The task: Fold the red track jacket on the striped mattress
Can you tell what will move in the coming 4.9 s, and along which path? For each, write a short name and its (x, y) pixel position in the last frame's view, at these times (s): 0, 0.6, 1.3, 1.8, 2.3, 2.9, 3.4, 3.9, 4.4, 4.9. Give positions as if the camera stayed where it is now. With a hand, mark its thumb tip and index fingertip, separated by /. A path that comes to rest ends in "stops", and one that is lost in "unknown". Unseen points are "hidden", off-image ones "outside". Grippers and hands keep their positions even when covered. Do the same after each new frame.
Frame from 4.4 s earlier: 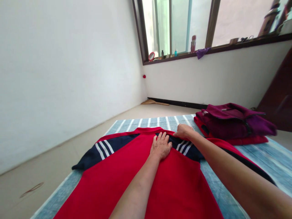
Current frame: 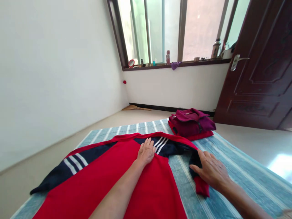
red track jacket with navy sleeves: (116, 181) (118, 181) (121, 199) outside outside outside outside outside outside outside
left hand: (154, 148)/(154, 142) (158, 148)/(155, 143) (171, 185)/(168, 185) outside/(162, 206) (169, 166)/(165, 170) (147, 139)/(147, 139) (94, 135)/(94, 134) unknown
right hand: (193, 164)/(196, 154) (204, 150)/(202, 152) (200, 155)/(200, 157) (188, 163)/(185, 158) (171, 185)/(170, 180) outside outside outside outside outside

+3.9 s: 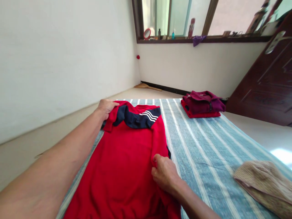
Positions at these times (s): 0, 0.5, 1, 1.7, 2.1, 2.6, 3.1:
red track jacket with navy sleeves: (130, 147) (130, 152) (130, 158) (133, 162) stops
right hand: (157, 169)/(155, 165) (156, 169)/(153, 164) (160, 165)/(156, 165) outside/(176, 207) outside/(171, 208) outside outside

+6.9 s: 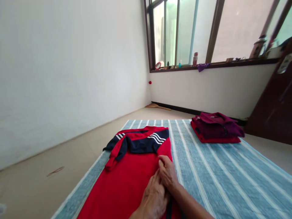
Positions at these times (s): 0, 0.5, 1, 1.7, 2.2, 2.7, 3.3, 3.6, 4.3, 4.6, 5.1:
red track jacket with navy sleeves: (135, 173) (138, 167) (141, 163) (148, 153) stops
left hand: (169, 191)/(169, 171) (152, 153)/(154, 151) (154, 149)/(156, 150) (150, 147)/(152, 147) (169, 144)/(169, 138) (170, 136)/(168, 133) (172, 136)/(167, 132) (170, 133)/(168, 132) (173, 146)/(170, 139) (171, 146)/(169, 141) outside
right hand: (161, 160)/(157, 159) (159, 165)/(155, 161) (159, 166)/(154, 161) (152, 170)/(152, 161) (150, 170)/(152, 159) (148, 173)/(151, 160) (148, 170)/(152, 160) (147, 173)/(151, 161) (154, 171)/(153, 158) (155, 172)/(154, 159) (156, 172)/(156, 167)

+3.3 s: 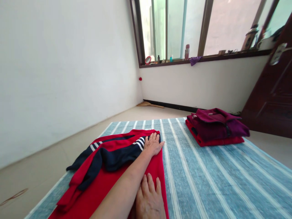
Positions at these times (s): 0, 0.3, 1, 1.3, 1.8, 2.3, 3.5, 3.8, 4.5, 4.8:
red track jacket with navy sleeves: (121, 184) (121, 184) (121, 184) (121, 184) (121, 184) (121, 184) (121, 184) (121, 184) outside outside
left hand: (164, 141)/(159, 135) (162, 137)/(160, 136) (166, 155)/(162, 145) (163, 158)/(160, 150) unknown
right hand: (129, 202)/(136, 181) (127, 208)/(136, 183) (137, 204)/(138, 180) (139, 205)/(139, 181) (141, 203)/(143, 192) (143, 204)/(144, 195) (139, 215)/(141, 214) outside unknown

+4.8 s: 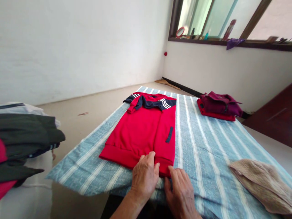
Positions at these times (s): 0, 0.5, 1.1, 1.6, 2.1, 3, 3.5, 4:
left hand: (155, 163)/(156, 156) (156, 159)/(155, 154) (154, 158)/(158, 155) (152, 159)/(156, 158) (167, 153)/(168, 146) (165, 155)/(166, 145) (165, 154)/(166, 145) (165, 157)/(164, 146)
right hand: (169, 176)/(167, 169) (170, 174)/(165, 168) (169, 174)/(163, 169) (168, 174)/(161, 169) (168, 175)/(161, 173) (171, 163)/(165, 162) (170, 167)/(166, 161) (174, 158)/(169, 155)

